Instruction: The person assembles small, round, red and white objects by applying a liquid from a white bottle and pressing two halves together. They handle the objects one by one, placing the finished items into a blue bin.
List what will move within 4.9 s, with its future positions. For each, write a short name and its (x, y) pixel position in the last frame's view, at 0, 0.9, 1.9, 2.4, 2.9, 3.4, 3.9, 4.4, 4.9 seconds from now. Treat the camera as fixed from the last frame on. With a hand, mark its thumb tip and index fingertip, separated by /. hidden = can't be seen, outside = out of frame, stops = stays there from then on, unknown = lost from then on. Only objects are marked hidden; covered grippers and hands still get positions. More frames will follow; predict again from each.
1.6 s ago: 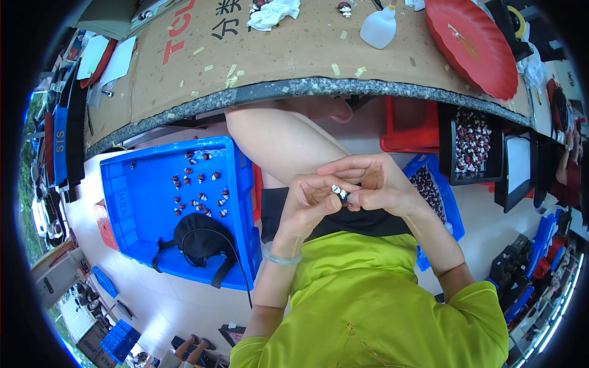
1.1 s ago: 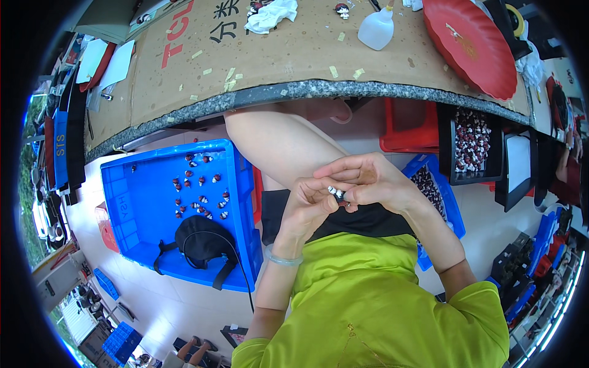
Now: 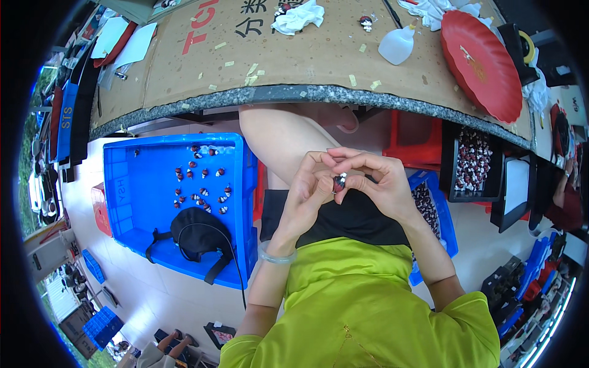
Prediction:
left hand: (328, 176)/(337, 163) (335, 182)/(338, 166) (334, 187)/(339, 169) (328, 179)/(335, 163) stops
right hand: (347, 178)/(339, 168) (354, 174)/(349, 171) (346, 180)/(346, 175) (345, 181)/(346, 172) (349, 178)/(348, 172) (350, 178)/(349, 173) (348, 181)/(347, 177) stops

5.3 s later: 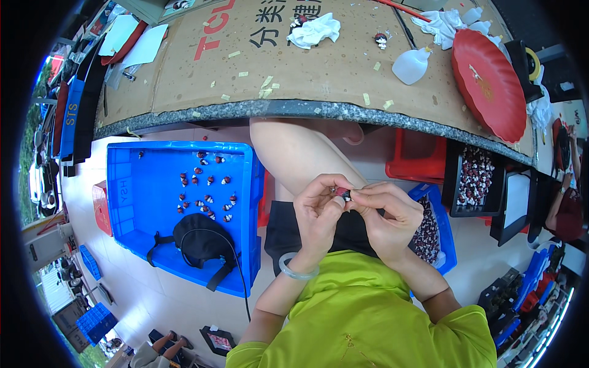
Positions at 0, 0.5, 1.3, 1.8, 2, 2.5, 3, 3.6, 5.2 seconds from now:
left hand: (337, 200)/(347, 185) (338, 192)/(349, 183) (344, 201)/(350, 191) (336, 195)/(349, 191) (335, 197)/(349, 192) (336, 204)/(347, 192) (332, 205)/(343, 194) (327, 202)/(339, 189) (331, 194)/(341, 174)
right hand: (357, 197)/(356, 194) (351, 200)/(358, 191) (351, 206)/(358, 199) (346, 210)/(353, 203) (346, 211)/(353, 204) (345, 209)/(354, 203) (344, 208)/(351, 204) (345, 203)/(349, 197) (341, 206)/(344, 198)

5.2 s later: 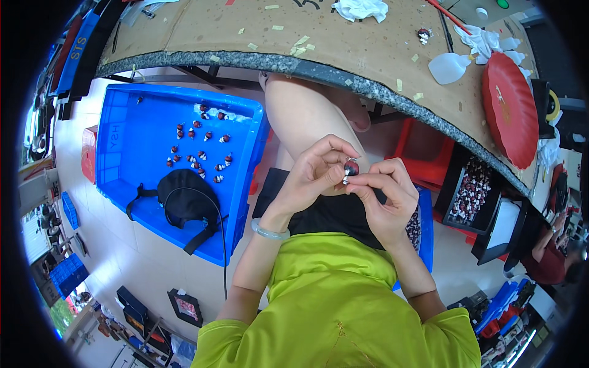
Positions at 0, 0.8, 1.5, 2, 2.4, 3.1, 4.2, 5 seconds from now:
small red, black and white figurine: (351, 170) (352, 174) (353, 176) (352, 178) (351, 183) (350, 189) (356, 177) (356, 178)
left hand: (347, 170)/(359, 152) (350, 177)/(361, 160) (353, 178)/(359, 173) (350, 178)/(358, 176) (352, 185)/(355, 180) (355, 190)/(360, 182) (348, 188)/(370, 168) (351, 186)/(367, 177)
right hand: (352, 186)/(357, 177) (351, 184)/(364, 164) (366, 182)/(349, 160) (360, 181)/(348, 163) (360, 187)/(347, 169) (358, 197)/(349, 169) (363, 186)/(353, 160) (364, 182)/(353, 167)

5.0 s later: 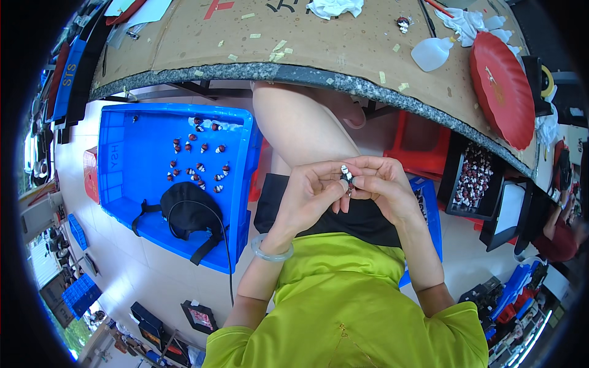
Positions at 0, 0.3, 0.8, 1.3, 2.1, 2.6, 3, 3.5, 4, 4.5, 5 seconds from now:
left hand: (343, 185)/(359, 174) (344, 184)/(359, 174) (346, 179)/(361, 170) (345, 176)/(354, 163) (343, 184)/(353, 168) (340, 181)/(352, 167) (345, 179)/(351, 159) (356, 184)/(350, 163) (362, 184)/(347, 167) (344, 177)/(344, 155) (337, 171)/(348, 154)
right hand: (356, 179)/(344, 165) (355, 179)/(344, 162) (355, 177)/(345, 161) (354, 180)/(350, 164) (353, 183)/(360, 174) (350, 183)/(358, 174) (352, 180)/(360, 169) (352, 174)/(356, 165) (344, 180)/(344, 176) (355, 176)/(360, 167) (350, 183)/(359, 172)

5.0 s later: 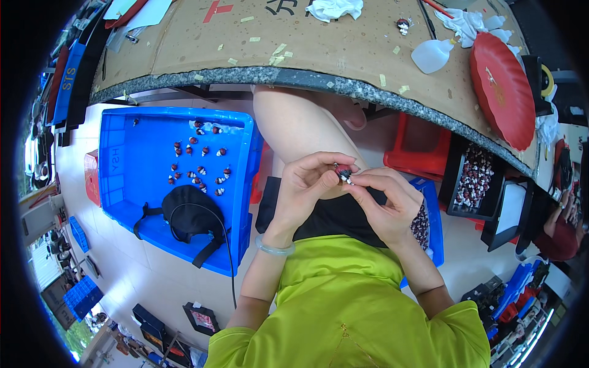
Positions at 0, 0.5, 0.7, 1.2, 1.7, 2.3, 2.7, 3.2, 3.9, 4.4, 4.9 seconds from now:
small red, black and white figurine: (344, 174) (340, 158) (336, 155) (332, 153) (334, 158) (332, 158) (333, 157) (332, 159) (330, 161) (330, 165) (333, 167)
white squeeze bottle with yellow nozzle: (432, 55) (434, 53) (435, 58) (396, 187) (391, 187) (387, 190) (386, 196) (384, 198) (382, 200) (378, 201) (409, 164)
left hand: (339, 174)/(350, 158) (330, 163)/(336, 140) (332, 167)/(334, 141) (335, 166)/(331, 142) (336, 169)/(332, 144) (334, 167)/(330, 146) (332, 166)/(331, 143) (327, 170)/(330, 146) (324, 169)/(330, 150) (323, 171)/(329, 153) (323, 177)/(331, 159)
right hand: (352, 187)/(361, 175) (423, 63)/(449, 47) (431, 60)/(438, 45) (379, 199)/(399, 172) (373, 197)/(394, 171) (370, 200)/(390, 174) (368, 203)/(391, 177) (365, 206)/(389, 179) (363, 208)/(386, 181) (361, 208)/(385, 182) (394, 170)/(414, 144)

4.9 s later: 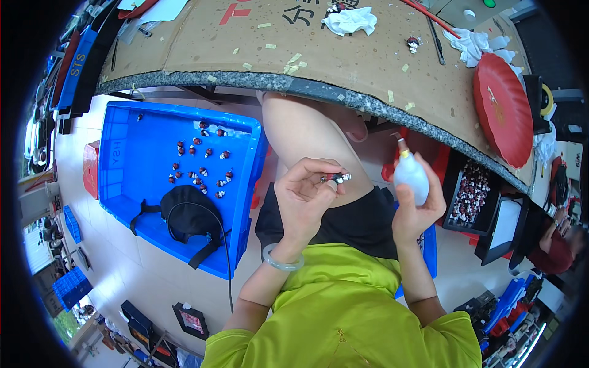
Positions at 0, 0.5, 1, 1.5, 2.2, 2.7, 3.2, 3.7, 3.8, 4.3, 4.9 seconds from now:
small red, black and white figurine: (338, 178) (337, 180) (336, 178) (342, 189) (344, 185) (343, 182) (344, 183) (315, 168) (315, 163) (310, 163) (320, 171)
white squeeze bottle with yellow nozzle: (410, 178) (445, 78) (443, 76) (443, 75) (443, 75) (442, 76) (443, 75) (438, 66) stops
left hand: (327, 186)/(337, 169) (327, 187)/(336, 173) (326, 182)/(336, 170) (336, 194)/(344, 184) (336, 192)/(346, 179) (332, 191)/(347, 174) (333, 191)/(346, 176) (308, 171)/(318, 160) (305, 166)/(315, 156) (302, 166)/(309, 154) (311, 178)/(316, 163)
right hand: (395, 183)/(415, 159) (439, 78)/(451, 69) (434, 74)/(447, 69) (434, 75)/(454, 68) (436, 75)/(457, 69) (438, 76)/(460, 69) (440, 76)/(464, 70) (494, 296)/(494, 202) (493, 330)/(481, 230) (512, 334)/(489, 240) (507, 352)/(502, 246)

